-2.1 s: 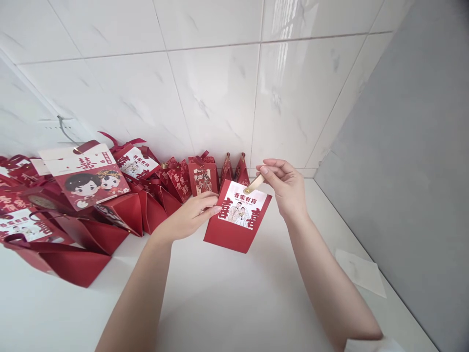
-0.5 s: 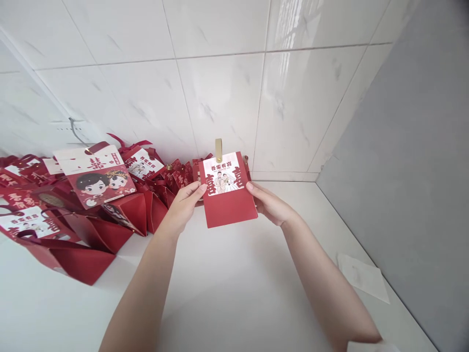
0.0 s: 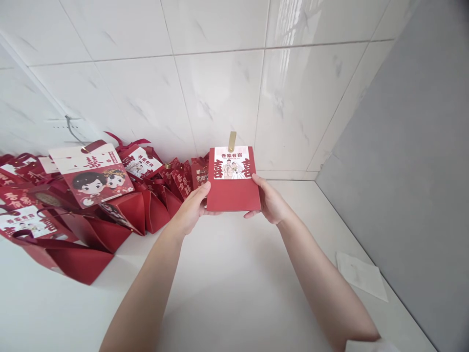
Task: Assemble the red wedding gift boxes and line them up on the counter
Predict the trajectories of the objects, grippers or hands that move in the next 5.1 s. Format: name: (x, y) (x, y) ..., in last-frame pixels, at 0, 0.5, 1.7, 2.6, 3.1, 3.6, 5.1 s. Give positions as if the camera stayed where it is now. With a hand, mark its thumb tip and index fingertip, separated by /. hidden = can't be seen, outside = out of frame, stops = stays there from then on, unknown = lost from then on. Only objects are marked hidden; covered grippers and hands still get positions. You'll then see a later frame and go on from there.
red gift box with white illustrated panel and gold loop: (232, 180) (226, 191) (222, 205) (236, 226) (226, 214) (220, 209) (213, 193)
left hand: (210, 182)/(224, 181) (208, 184)/(218, 187) (216, 208)/(211, 178) (212, 235)/(221, 206) (212, 204)/(216, 199) unknown
right hand: (252, 174)/(237, 176) (253, 175)/(244, 166) (245, 202)/(252, 208) (252, 216)/(261, 215) (240, 229)/(237, 225) (228, 202)/(225, 199) (225, 200)/(229, 175)

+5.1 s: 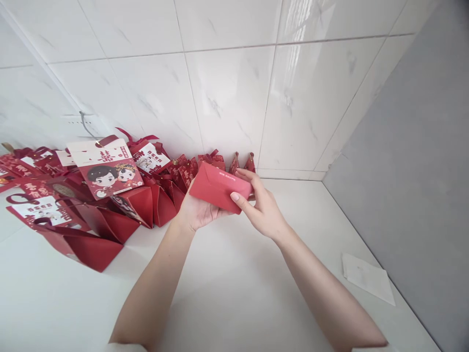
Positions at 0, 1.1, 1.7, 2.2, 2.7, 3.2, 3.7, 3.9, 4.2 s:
red gift box with white illustrated panel and gold loop: (220, 188) (222, 193) (227, 183) (220, 169) (230, 195) (222, 211) (208, 237) (216, 247) (222, 252)
left hand: (206, 173)/(229, 177) (207, 178)/(227, 180) (203, 172)/(230, 179) (209, 189)/(208, 167) (215, 202)/(217, 184) (205, 189)/(208, 188) (217, 218)/(214, 213) (219, 226)/(219, 226) (228, 234)/(218, 234)
right hand: (233, 195)/(237, 170) (223, 211)/(225, 174) (237, 199)/(222, 182) (242, 189)/(254, 156) (245, 204)/(237, 190) (239, 222)/(240, 214) (228, 240)/(225, 235) (217, 231)/(208, 203) (232, 227)/(227, 230)

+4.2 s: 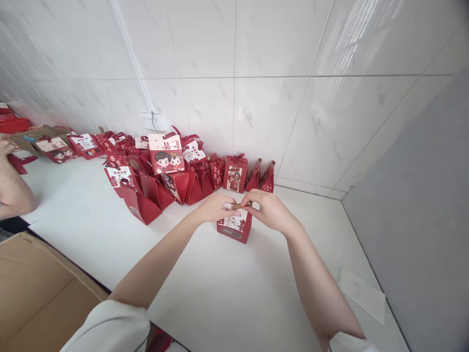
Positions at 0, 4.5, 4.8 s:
right hand: (246, 207)/(241, 209) (263, 174)/(261, 173) (273, 177)/(271, 176)

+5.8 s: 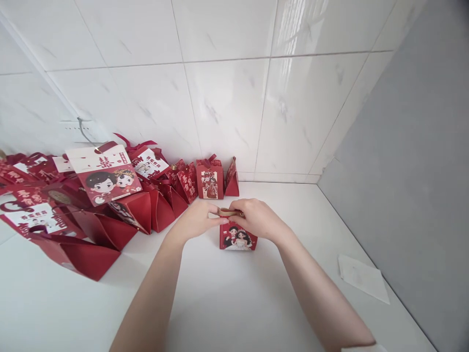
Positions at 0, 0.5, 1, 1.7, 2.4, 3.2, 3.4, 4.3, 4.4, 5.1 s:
red gift box with cartoon bride and groom and gold loop: (238, 234) (231, 230) (231, 229) (230, 229) (224, 226) (227, 228) (226, 227) (225, 229) (226, 230) (230, 229)
left hand: (227, 220)/(222, 225) (228, 215)/(232, 213) (228, 215)/(230, 217) (230, 217)/(231, 219) (225, 216)/(223, 217) (224, 210)/(226, 214) (222, 210)/(225, 214) (219, 215)/(224, 213) (220, 216)/(225, 211) (224, 212)/(225, 214)
right hand: (236, 217)/(239, 222) (239, 210)/(237, 210) (252, 211)/(246, 213) (234, 202)/(228, 199) (237, 210)/(232, 210) (232, 212)/(233, 215) (235, 209)/(233, 215) (236, 213)/(229, 217) (234, 214)/(228, 216) (237, 210)/(232, 215)

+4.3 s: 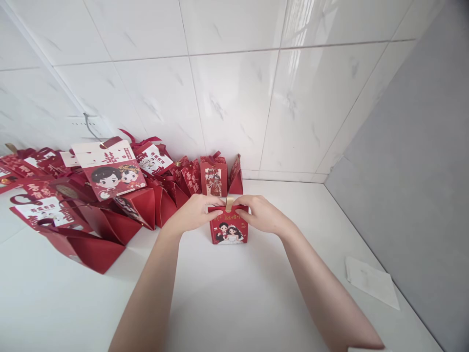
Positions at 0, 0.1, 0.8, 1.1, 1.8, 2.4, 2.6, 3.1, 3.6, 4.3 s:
red gift box with cartoon bride and groom and gold loop: (229, 226) (229, 226) (233, 225) (229, 223) (230, 224) (230, 228) (227, 229) (232, 236) (242, 211) (228, 224)
left hand: (223, 211)/(228, 210) (224, 212)/(228, 207) (228, 209)/(228, 210) (222, 213)/(227, 204) (231, 209)/(231, 213) (227, 209)/(227, 198) (226, 213)/(229, 203) (232, 215)/(235, 205) (221, 212)/(221, 188) (224, 206)/(221, 208)
right hand: (240, 210)/(232, 213) (238, 211)/(231, 212) (241, 207)/(236, 212) (246, 206)/(238, 207) (240, 214)/(227, 206) (247, 206)/(236, 172) (247, 207)/(234, 188) (243, 203)/(234, 183) (245, 198)/(237, 191) (236, 210)/(238, 203)

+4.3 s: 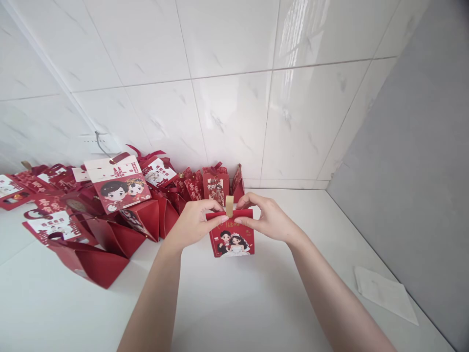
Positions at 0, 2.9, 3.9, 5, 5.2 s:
red gift box with cartoon bride and groom and gold loop: (232, 234) (227, 225) (228, 197) (231, 235) (234, 239)
left hand: (228, 216)/(225, 218) (216, 202)/(216, 205) (215, 191)/(230, 196) (226, 222)/(231, 214) (234, 226)/(236, 227)
right hand: (239, 219)/(241, 213) (317, 219)/(296, 215) (233, 213)/(238, 182) (244, 220)/(233, 195) (240, 222)/(219, 212)

